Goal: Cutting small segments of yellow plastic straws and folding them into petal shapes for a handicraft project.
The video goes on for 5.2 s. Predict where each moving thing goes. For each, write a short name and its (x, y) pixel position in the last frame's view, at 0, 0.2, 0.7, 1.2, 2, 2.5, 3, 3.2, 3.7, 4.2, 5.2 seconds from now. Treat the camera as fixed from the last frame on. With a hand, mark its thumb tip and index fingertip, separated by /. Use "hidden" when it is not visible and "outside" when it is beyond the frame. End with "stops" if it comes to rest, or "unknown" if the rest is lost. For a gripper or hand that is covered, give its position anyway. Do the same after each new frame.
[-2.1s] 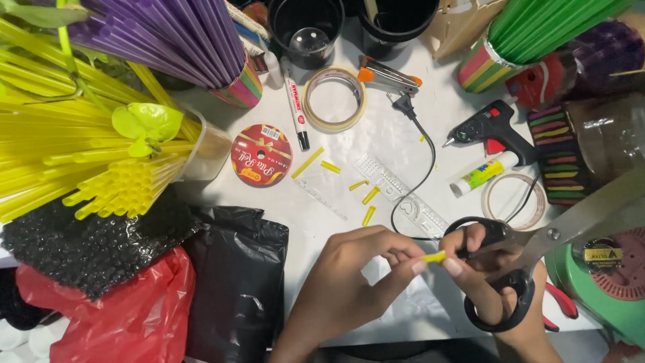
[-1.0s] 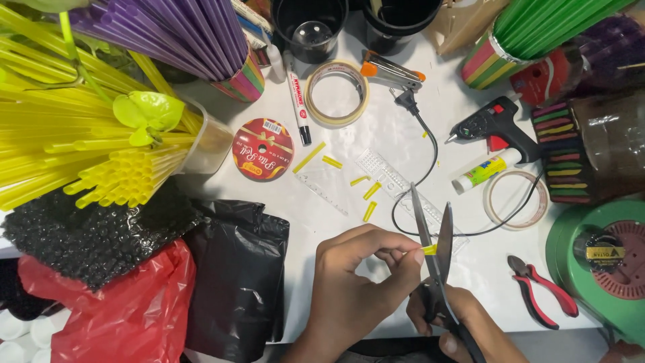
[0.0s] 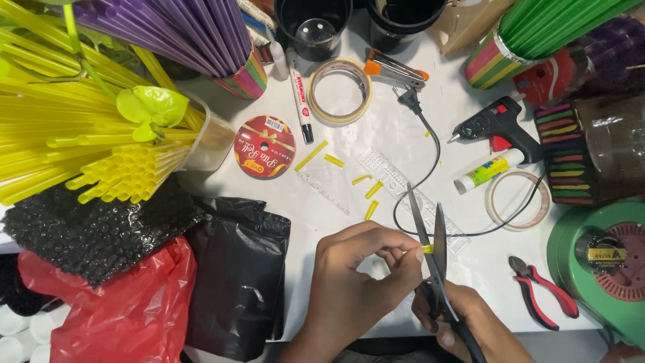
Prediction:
large black-handled scissors: (438, 282) (438, 282) (438, 282) (439, 282) (438, 282) (539, 273) (574, 313) (550, 278) (490, 242) (482, 211) (444, 203)
short yellow straw segment: (426, 249) (426, 249) (425, 248) (426, 248) (425, 248) (420, 247) (444, 275) (432, 256) (420, 250) (382, 227) (356, 209)
left hand: (412, 253)/(417, 256) (412, 251)/(417, 257) (413, 251)/(415, 256) (413, 249)/(416, 257) (413, 251)/(416, 258) (411, 256)/(410, 249) (435, 285)/(436, 279) (428, 270)/(423, 244) (419, 237)/(423, 243) (374, 221)/(379, 222) (351, 203)/(353, 198)
right hand: (442, 328)/(427, 325) (443, 326)/(430, 324) (440, 324)/(428, 322) (439, 323)/(431, 323) (439, 327)/(427, 319) (446, 280)/(471, 272) (449, 277)/(490, 287) (437, 253)/(458, 268) (423, 246)/(446, 242) (440, 234)/(460, 225) (441, 232)/(459, 221)

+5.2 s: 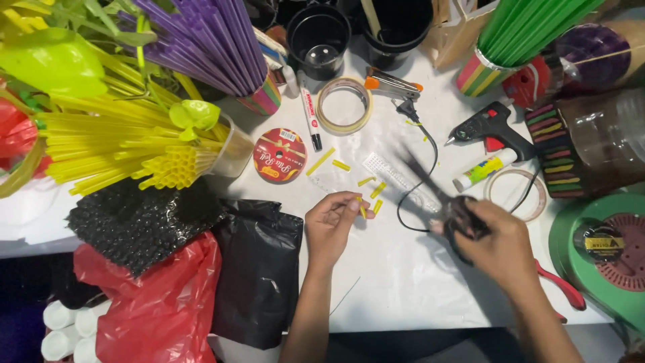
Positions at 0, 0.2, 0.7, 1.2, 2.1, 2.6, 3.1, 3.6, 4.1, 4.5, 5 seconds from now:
large black-handled scissors: (443, 202) (445, 215) (442, 208) stops
short yellow straw segment: (362, 208) (365, 207) (371, 207) (399, 243) (396, 227) (393, 223) stops
clear plastic stencil ruler: (406, 189) (406, 189) (397, 200) stops
left hand: (357, 202)/(359, 198) (360, 203)/(361, 197) (370, 211)/(363, 189) (395, 248)/(397, 214) (401, 236)/(399, 220) (398, 227)/(398, 221) (387, 217)/(398, 218) (386, 220)/(399, 219) (389, 223)/(395, 218) (383, 218)/(394, 217) (390, 224)/(397, 218)
right hand: (443, 228)/(460, 218) (444, 242)/(479, 254) (452, 239)/(474, 231) (407, 242)/(396, 222) (401, 232)/(405, 223) (399, 228)/(399, 221) (404, 224)/(402, 219) (402, 224)/(401, 218) (396, 227)/(397, 219) stops

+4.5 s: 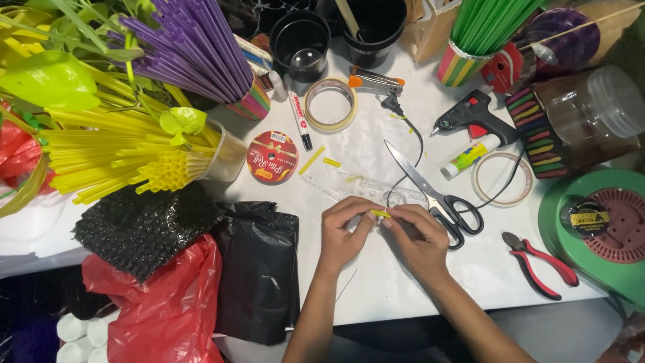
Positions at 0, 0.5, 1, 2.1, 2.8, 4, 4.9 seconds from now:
short yellow straw segment: (380, 213) (380, 215) (384, 211) (365, 164) stops
short yellow straw segment: hidden hidden hidden (364, 208) (351, 214) (414, 193) (381, 177)
left hand: (373, 210)/(383, 208) (379, 215)/(385, 209) (377, 210)/(380, 202) (342, 207)/(345, 194) (330, 209)/(335, 194) (413, 195)/(415, 189) (377, 175)/(381, 177)
right hand: (385, 218)/(387, 209) (386, 219)/(388, 211) (386, 217)/(392, 202) (369, 207)/(372, 203) (355, 217)/(361, 211) (411, 203)/(419, 190) (385, 179)/(385, 177)

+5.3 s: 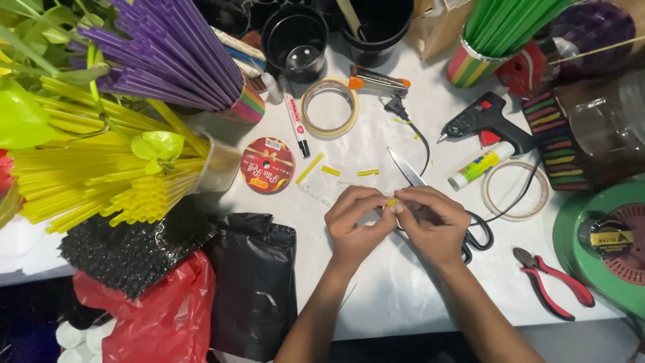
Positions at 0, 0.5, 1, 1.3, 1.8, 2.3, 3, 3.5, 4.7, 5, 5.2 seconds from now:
large black-handled scissors: (436, 204) (436, 204) (436, 204) (436, 204) (437, 206) (460, 226) (428, 265) (416, 261) (418, 262) (420, 262) (424, 263)
short yellow straw segment: (391, 203) (389, 197) (393, 196) (388, 194) (390, 191) (386, 193) (399, 214) (400, 213) (404, 218) stops
left hand: (391, 200)/(389, 200) (383, 195)/(388, 194) (388, 194)/(392, 199) (383, 192)/(388, 197) (385, 196)/(386, 193) (381, 196)/(383, 195) (396, 215)/(395, 215) (396, 213)/(396, 214) (400, 218)/(400, 220) stops
right hand: (393, 200)/(396, 194) (394, 199)/(391, 199) (395, 200)/(391, 205) (394, 197)/(388, 205) (463, 252)/(476, 236) (481, 274)/(486, 252) (428, 316)/(428, 309) (422, 304)/(412, 306) (422, 304)/(409, 305) (423, 302)/(412, 304) (423, 298)/(412, 299)

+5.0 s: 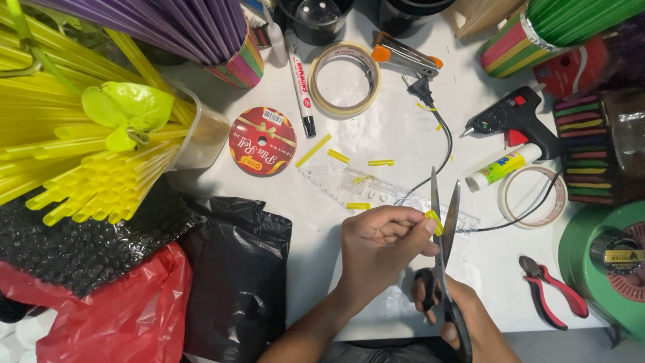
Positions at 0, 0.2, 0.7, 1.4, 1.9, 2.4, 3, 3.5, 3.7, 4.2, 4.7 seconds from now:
left hand: (431, 222)/(427, 225) (431, 223)/(427, 225) (432, 224)/(430, 225) (432, 223)/(430, 224) (431, 223)/(430, 226) (430, 222)/(431, 225) (427, 219)/(428, 227) (426, 223)/(424, 234) (428, 226)/(426, 239) stops
right hand: (451, 321)/(422, 312) (445, 312)/(420, 305) (441, 304)/(427, 310) (439, 303)/(423, 304) (442, 305)/(425, 303) (442, 304)/(432, 305) (440, 304)/(428, 301) (440, 307)/(428, 305) (440, 305)/(430, 305) (443, 307)/(436, 304) (445, 310)/(437, 304)

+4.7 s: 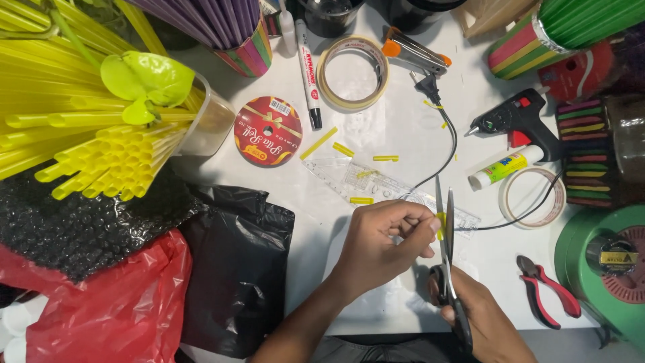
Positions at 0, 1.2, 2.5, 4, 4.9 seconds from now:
large black-handled scissors: (447, 269) (450, 270) (452, 272) (462, 284) (542, 220)
short yellow straw segment: (441, 226) (442, 237) (440, 244) (439, 238) (441, 259)
left hand: (433, 222)/(431, 236) (435, 233)/(430, 250) (433, 239)/(431, 254) (430, 233)/(429, 242) (434, 257)/(429, 258)
right hand: (447, 307)/(437, 302) (458, 315)/(441, 301) (460, 314)/(431, 291) (489, 345)/(454, 313) (458, 250)/(485, 245)

